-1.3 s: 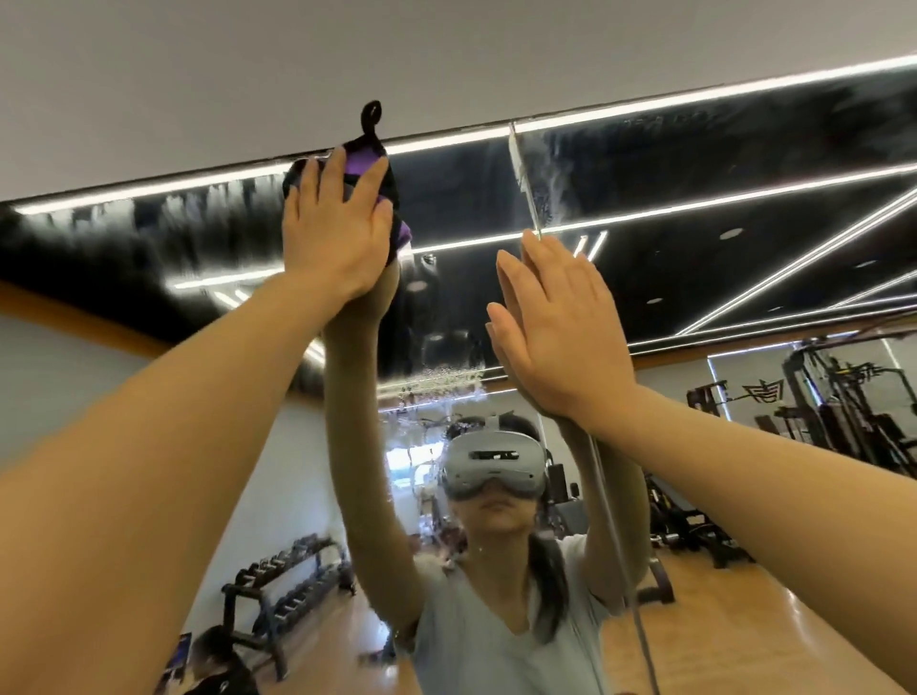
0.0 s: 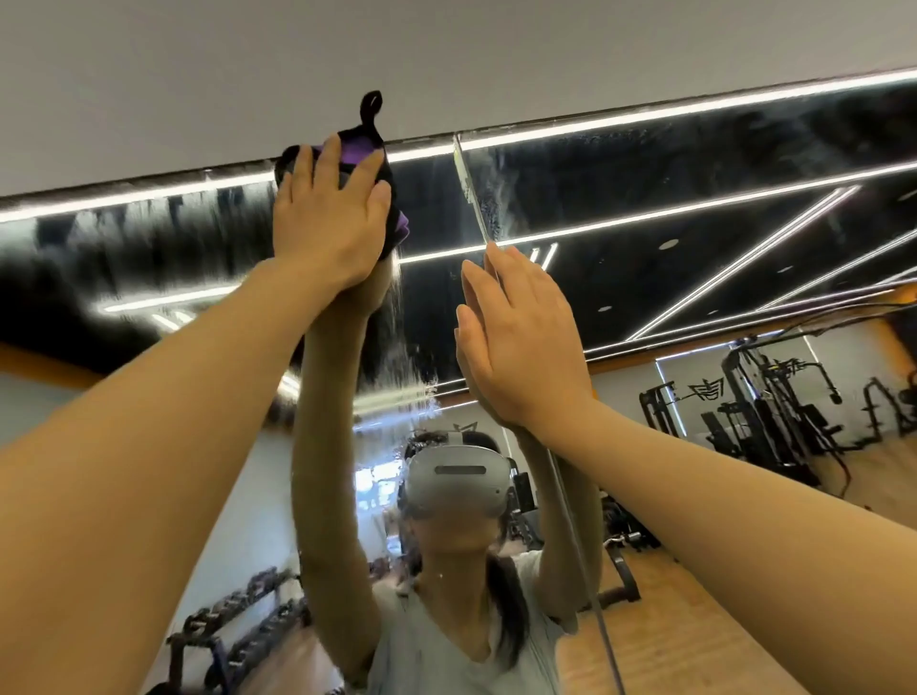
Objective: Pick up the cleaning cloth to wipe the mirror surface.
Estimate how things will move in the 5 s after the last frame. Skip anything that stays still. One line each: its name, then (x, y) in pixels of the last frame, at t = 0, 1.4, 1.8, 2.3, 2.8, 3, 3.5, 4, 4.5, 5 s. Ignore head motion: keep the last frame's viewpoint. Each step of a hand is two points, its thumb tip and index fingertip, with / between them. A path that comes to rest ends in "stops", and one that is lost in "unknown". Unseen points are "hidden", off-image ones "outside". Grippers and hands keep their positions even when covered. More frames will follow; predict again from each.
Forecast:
purple and black cleaning cloth: (341, 186) (385, 188) (432, 273) (454, 393) (456, 439) (450, 368) (449, 374) (445, 397) (459, 383) (457, 486)
left hand: (377, 183)/(367, 145) (424, 189)/(423, 146) (473, 288)/(475, 234) (499, 430)/(484, 361) (496, 476)/(484, 401) (502, 380)/(473, 307) (489, 381)/(456, 322) (496, 402)/(469, 337) (501, 379)/(485, 316) (486, 515)/(491, 419)
right hand: (466, 304)/(476, 265) (516, 314)/(526, 262) (522, 313)/(527, 263) (542, 426)/(551, 358) (543, 450)/(558, 377) (537, 451)/(556, 375) (537, 454)/(556, 378) (537, 457)/(555, 381) (546, 455)/(556, 383) (544, 452)/(556, 381)

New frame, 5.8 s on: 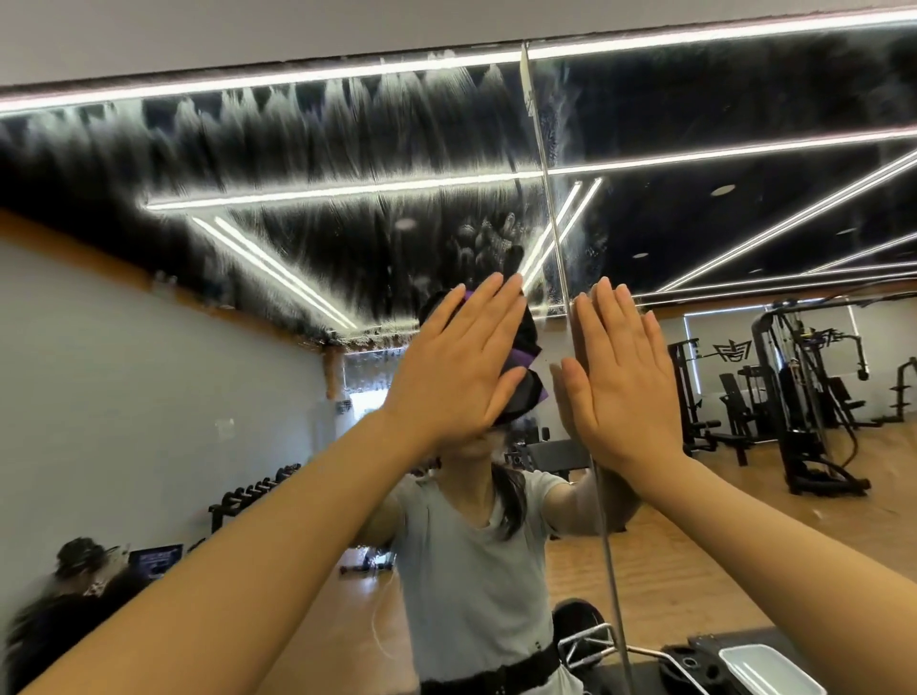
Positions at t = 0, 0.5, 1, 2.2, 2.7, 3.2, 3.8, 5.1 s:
purple and black cleaning cloth: (480, 344) (426, 334) (408, 313) (320, 307) (304, 376) (272, 293) (248, 411) (149, 413)
left hand: (521, 360)/(512, 293) (470, 337)/(450, 274) (450, 309)/(427, 253) (349, 311)/(353, 257) (342, 388)/(345, 326) (301, 284)/(294, 227) (288, 425)/(285, 362) (187, 416)/(180, 354)
right hand: (565, 348)/(588, 292) (566, 353)/(588, 291) (562, 356)/(588, 291) (428, 391)/(452, 332) (422, 393)/(453, 332) (422, 395)/(452, 332) (418, 396)/(454, 334) (256, 402)/(292, 336)

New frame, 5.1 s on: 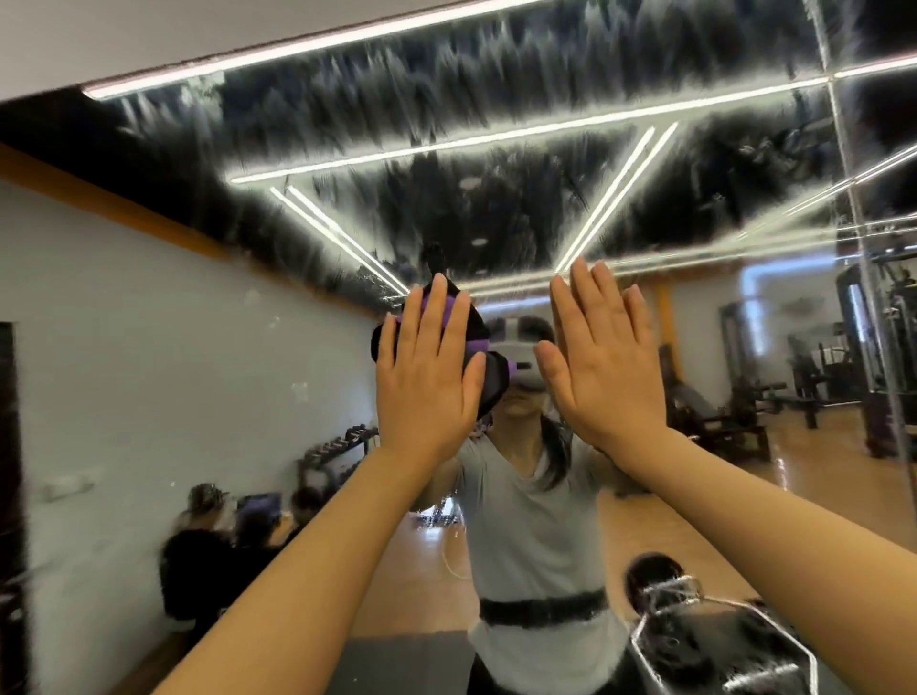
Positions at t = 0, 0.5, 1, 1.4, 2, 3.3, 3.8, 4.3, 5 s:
purple and black cleaning cloth: (437, 345) (423, 280) (417, 354) (387, 266) (370, 354) (348, 421) (288, 394) (249, 307) (256, 401)
left hand: (475, 347)/(455, 292) (460, 272)/(433, 225) (454, 347)/(426, 295) (420, 254)/(384, 212) (402, 342)/(369, 296) (379, 409)/(339, 363) (317, 405)/(313, 346) (272, 307)/(277, 252) (286, 410)/(290, 348)
right hand: (541, 332)/(565, 270) (543, 335)/(566, 274) (539, 336)/(566, 271) (540, 337)/(567, 272) (538, 335)/(564, 272) (536, 335)/(564, 270) (351, 377)/(380, 312) (317, 385)/(359, 323) (315, 388)/(360, 326)

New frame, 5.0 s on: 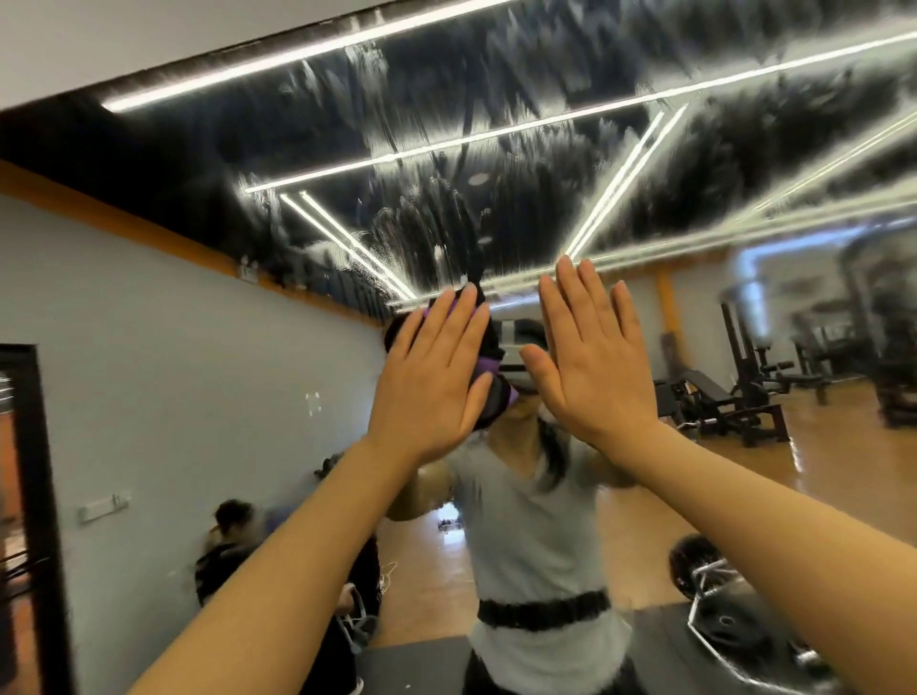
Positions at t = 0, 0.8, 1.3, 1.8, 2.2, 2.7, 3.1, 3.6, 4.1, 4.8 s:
purple and black cleaning cloth: (449, 357) (438, 300) (440, 237) (423, 322) (398, 278) (392, 333) (360, 307) (335, 337) (315, 305) (286, 276)
left hand: (485, 363)/(477, 301) (474, 302)/(443, 238) (476, 230)/(462, 176) (471, 332)/(464, 271) (463, 293)/(415, 225) (453, 348)/(414, 278) (423, 320)/(377, 257) (388, 332)/(344, 283) (357, 296)/(315, 252) (323, 265)/(284, 224)
right hand: (523, 335)/(550, 273) (526, 334)/(551, 273) (528, 335)/(551, 275) (526, 335)/(551, 270) (528, 334)/(553, 267) (527, 334)/(552, 266) (500, 327)/(531, 265) (401, 331)/(429, 269) stops

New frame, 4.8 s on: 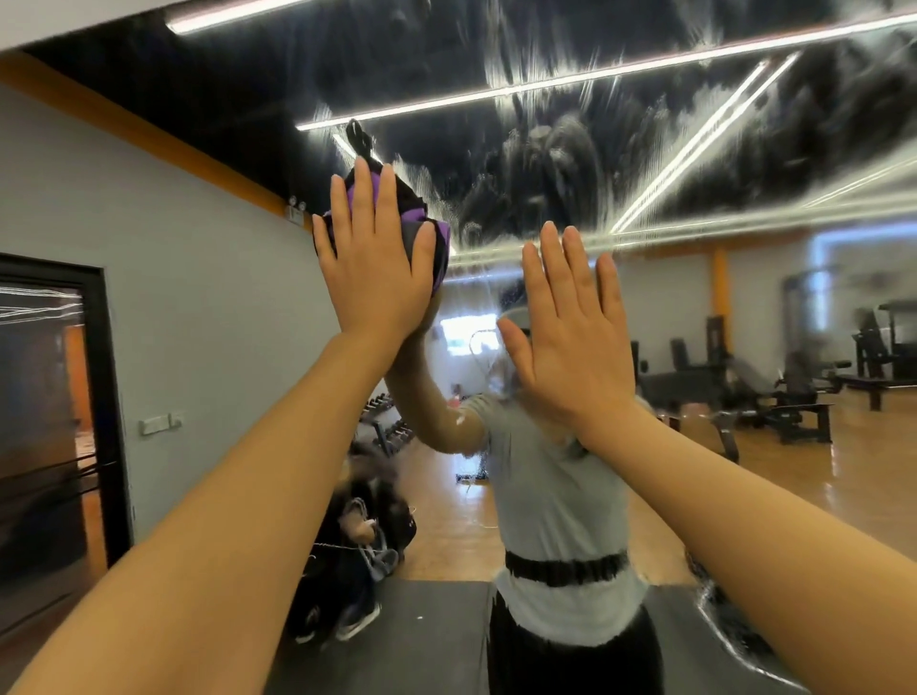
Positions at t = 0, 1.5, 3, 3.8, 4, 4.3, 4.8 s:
purple and black cleaning cloth: (381, 232) (349, 364) (272, 249) (246, 319) (236, 261) (230, 301) (217, 372)
left hand: (423, 224)/(381, 174) (389, 358)/(354, 305) (303, 253)/(287, 198) (281, 326)/(263, 268) (266, 260)/(243, 207) (263, 303)/(241, 251) (257, 374)/(233, 319)
right hand: (501, 309)/(536, 236) (495, 308)/(535, 238) (365, 322)/(404, 265) (360, 325)/(403, 265) (361, 325)/(405, 265) (357, 325)/(404, 265) (294, 338)/(328, 282)

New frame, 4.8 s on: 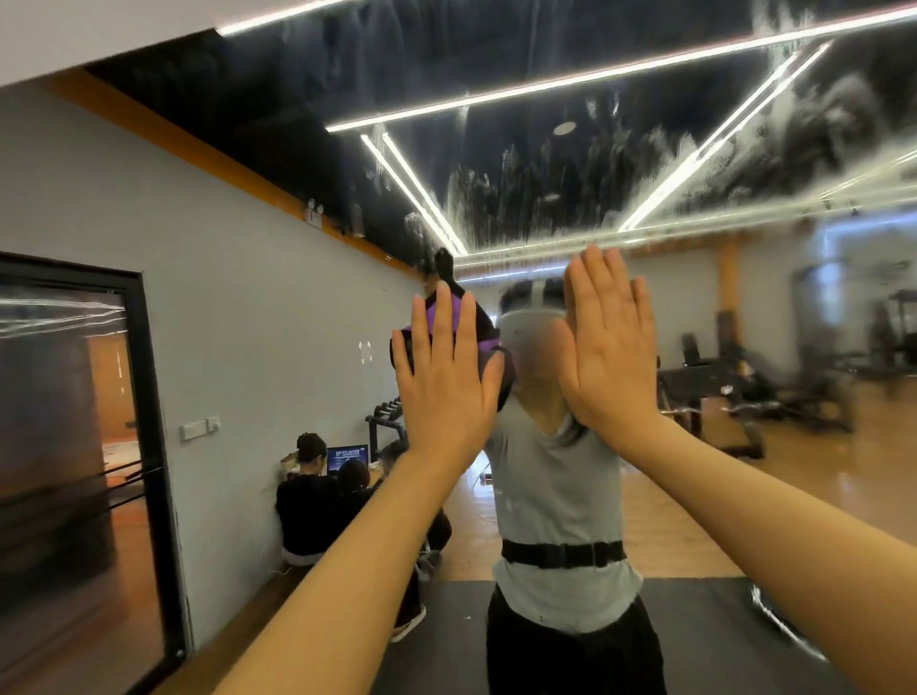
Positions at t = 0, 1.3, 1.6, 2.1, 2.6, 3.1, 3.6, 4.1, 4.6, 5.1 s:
purple and black cleaning cloth: (450, 350) (409, 308) (391, 221) (397, 381) (364, 260) (366, 363) (343, 344) (323, 340) (302, 273) (297, 364)
left hand: (497, 350)/(461, 295) (444, 302)/(410, 252) (423, 211)/(388, 166) (429, 372)/(395, 326) (392, 242)/(356, 199) (401, 355)/(366, 310) (392, 355)/(355, 295) (354, 351)/(345, 294) (332, 276)/(316, 227) (331, 372)/(315, 317)
right hand: (557, 309)/(585, 252) (502, 313)/(540, 252) (502, 315)/(540, 253) (500, 315)/(539, 253) (500, 313)/(540, 251) (499, 315)/(540, 253) (440, 334)/(480, 271) (371, 349)/(412, 296) (379, 352)/(413, 298) (378, 354)/(414, 299)

